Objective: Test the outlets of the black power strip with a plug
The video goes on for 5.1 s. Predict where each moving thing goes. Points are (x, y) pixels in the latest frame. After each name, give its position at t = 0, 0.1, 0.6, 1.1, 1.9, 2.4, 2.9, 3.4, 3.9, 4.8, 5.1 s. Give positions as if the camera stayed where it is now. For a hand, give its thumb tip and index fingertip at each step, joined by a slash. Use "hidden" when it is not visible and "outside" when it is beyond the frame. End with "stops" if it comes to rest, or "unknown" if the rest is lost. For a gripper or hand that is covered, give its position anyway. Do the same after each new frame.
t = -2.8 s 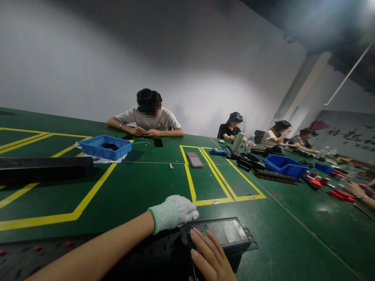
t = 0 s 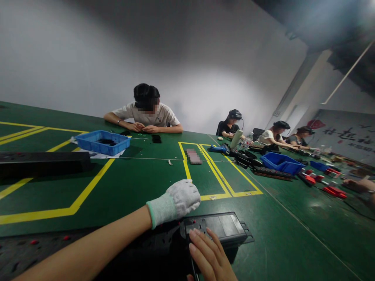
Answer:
left hand: (199, 200)/(195, 202) (199, 200)/(195, 202) (200, 201)/(194, 203) (196, 198)/(192, 202) (193, 199)/(188, 203) (199, 200)/(185, 208) unknown

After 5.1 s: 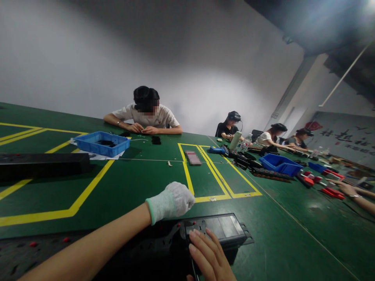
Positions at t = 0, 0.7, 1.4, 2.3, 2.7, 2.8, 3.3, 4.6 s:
black plug with cord: (186, 236) (185, 233) (186, 234) (178, 264) (178, 223) (173, 226) (158, 237) (212, 225)
left hand: (186, 201)/(186, 206) (190, 198)/(189, 201) (190, 206)/(193, 209) (171, 227)/(173, 226) (163, 243)/(166, 216) (156, 252)/(160, 215) (149, 257)/(151, 216) (183, 245)/(184, 209)
right hand: (200, 262)/(189, 247) (200, 263)/(189, 247) (192, 263)/(189, 247) outside/(192, 270) (193, 233)/(189, 224) (187, 237)/(184, 227) (162, 250)/(159, 240) (226, 248)/(224, 194)

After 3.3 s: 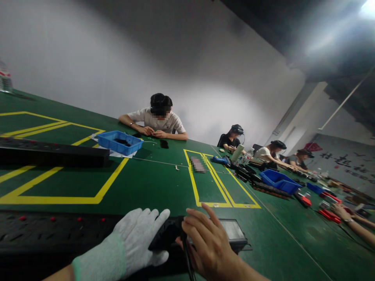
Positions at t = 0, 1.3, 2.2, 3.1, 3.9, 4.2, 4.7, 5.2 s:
black plug with cord: (180, 227) (216, 229) (215, 227) stops
left hand: (164, 248)/(164, 213) (192, 242)/(192, 211) (205, 244)/(208, 226) (208, 246)/(212, 236) (211, 253)/(214, 236) stops
right hand: (183, 237)/(181, 229) (228, 251)/(228, 201) (217, 251)/(218, 226) (219, 244)/(216, 226) stops

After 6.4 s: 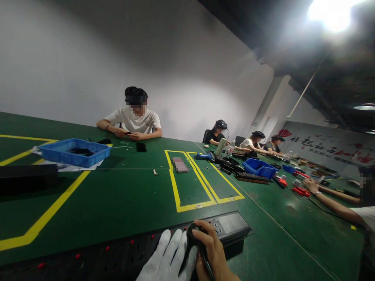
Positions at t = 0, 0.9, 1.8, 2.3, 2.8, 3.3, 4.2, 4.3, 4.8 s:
left hand: (192, 262)/(193, 245) (191, 264)/(192, 245) (191, 263)/(194, 245) (191, 264)/(193, 245) (192, 266)/(193, 245) (193, 266)/(193, 245) (195, 274)/(191, 250) stops
right hand: (200, 254)/(194, 232) (200, 255)/(194, 232) (201, 255)/(194, 232) (202, 254)/(193, 232) (202, 255)/(194, 232) (203, 249)/(192, 233) (203, 250)/(198, 247) stops

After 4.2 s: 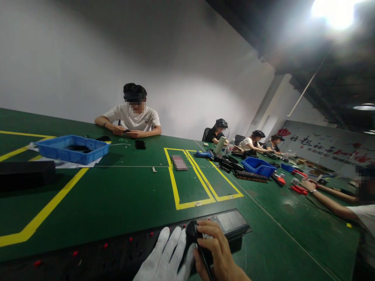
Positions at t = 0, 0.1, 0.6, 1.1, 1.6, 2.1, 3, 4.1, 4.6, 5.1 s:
black plug with cord: (192, 230) (191, 228) (191, 229) (191, 230) (192, 230) (191, 228) (192, 231) (193, 230) (195, 224) (255, 193)
left hand: (194, 270)/(190, 246) (194, 270)/(190, 245) (194, 271)/(190, 246) (194, 274)/(190, 247) (195, 273)/(191, 246) (193, 269)/(191, 245) (193, 263)/(192, 243) (192, 261)/(193, 241) (191, 261)/(200, 234) (188, 259)/(198, 238)
right hand: (202, 247)/(198, 244) (202, 247)/(197, 244) (203, 246)/(197, 244) (203, 247)/(197, 244) (203, 247)/(197, 243) (204, 247)/(198, 243) (204, 247)/(197, 244) (204, 244)/(200, 240) (205, 227)/(203, 223) (265, 209)/(270, 208)

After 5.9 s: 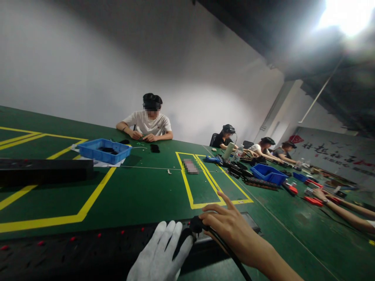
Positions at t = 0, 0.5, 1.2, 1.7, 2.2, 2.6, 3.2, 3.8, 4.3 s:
left hand: (182, 250)/(192, 233) (181, 249)/(191, 236) (181, 247)/(189, 235) (182, 249)/(189, 236) (183, 251)/(189, 236) (182, 251)/(187, 231) (186, 239)/(191, 218) (186, 236)/(196, 215) (187, 239)/(197, 217)
right hand: (207, 227)/(202, 227) (202, 225)/(201, 223) (204, 232)/(203, 230) (206, 244)/(197, 226) (204, 253)/(197, 233) (201, 250)/(196, 235) (203, 251)/(197, 236) (204, 249)/(198, 229) (205, 253)/(197, 232)

